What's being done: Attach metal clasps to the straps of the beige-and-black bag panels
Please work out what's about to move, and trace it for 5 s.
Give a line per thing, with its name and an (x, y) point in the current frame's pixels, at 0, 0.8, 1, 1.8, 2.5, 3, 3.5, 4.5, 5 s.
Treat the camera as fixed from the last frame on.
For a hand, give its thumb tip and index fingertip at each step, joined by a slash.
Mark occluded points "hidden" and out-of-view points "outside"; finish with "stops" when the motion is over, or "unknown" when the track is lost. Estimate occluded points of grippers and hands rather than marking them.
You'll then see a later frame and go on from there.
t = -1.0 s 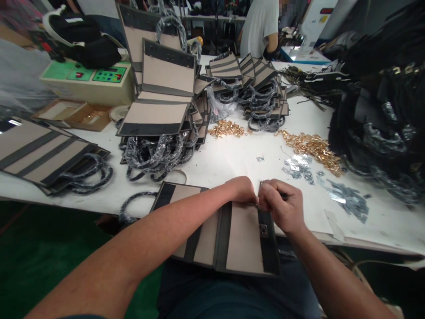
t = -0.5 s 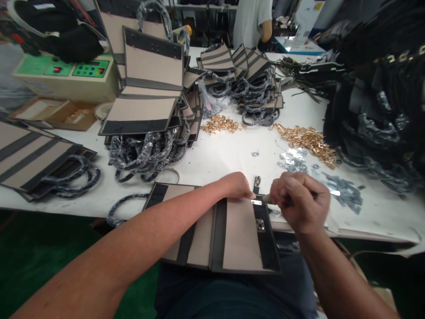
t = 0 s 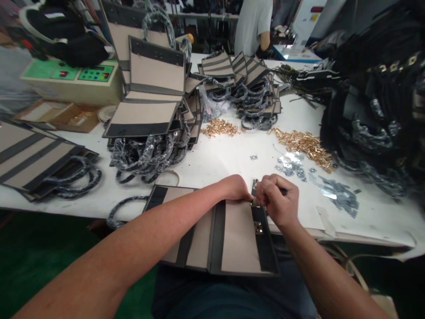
beige-and-black bag panel with handles: (209, 229) (207, 226) (205, 231) (205, 224) stops
hand tool with olive wrapped handle: (272, 193) (276, 193) (277, 191) (279, 193) (290, 224) (281, 221) (270, 218) (242, 223) (272, 234)
left hand: (253, 198)/(244, 199) (253, 195)/(248, 191) (263, 245)/(264, 211) (248, 270)/(265, 238) (244, 264)/(264, 234) (244, 266)/(263, 234) (243, 267)/(262, 236) (246, 265)/(261, 237) (244, 271)/(260, 238)
right hand: (265, 178)/(273, 197) (265, 182)/(270, 199) (265, 182)/(269, 197) (265, 182)/(270, 198) (298, 202)/(301, 218) (307, 201)/(304, 213) (255, 201)/(262, 221) (224, 219)/(237, 233) (283, 210)/(288, 230)

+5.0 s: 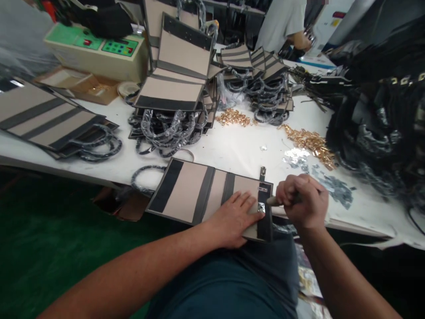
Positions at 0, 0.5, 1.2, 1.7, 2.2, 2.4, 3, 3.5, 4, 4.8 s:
beige-and-black bag panel with handles: (213, 197) (216, 196) (218, 201) (266, 236) (370, 309) (294, 244) (300, 211) (307, 219) (307, 223) (301, 223)
hand tool with olive wrapped handle: (283, 198) (289, 197) (285, 270) hidden hidden hidden hidden (284, 198) (276, 201) (253, 197)
right hand: (296, 178)/(297, 195) (287, 186)/(290, 203) (282, 230)/(268, 222) unknown

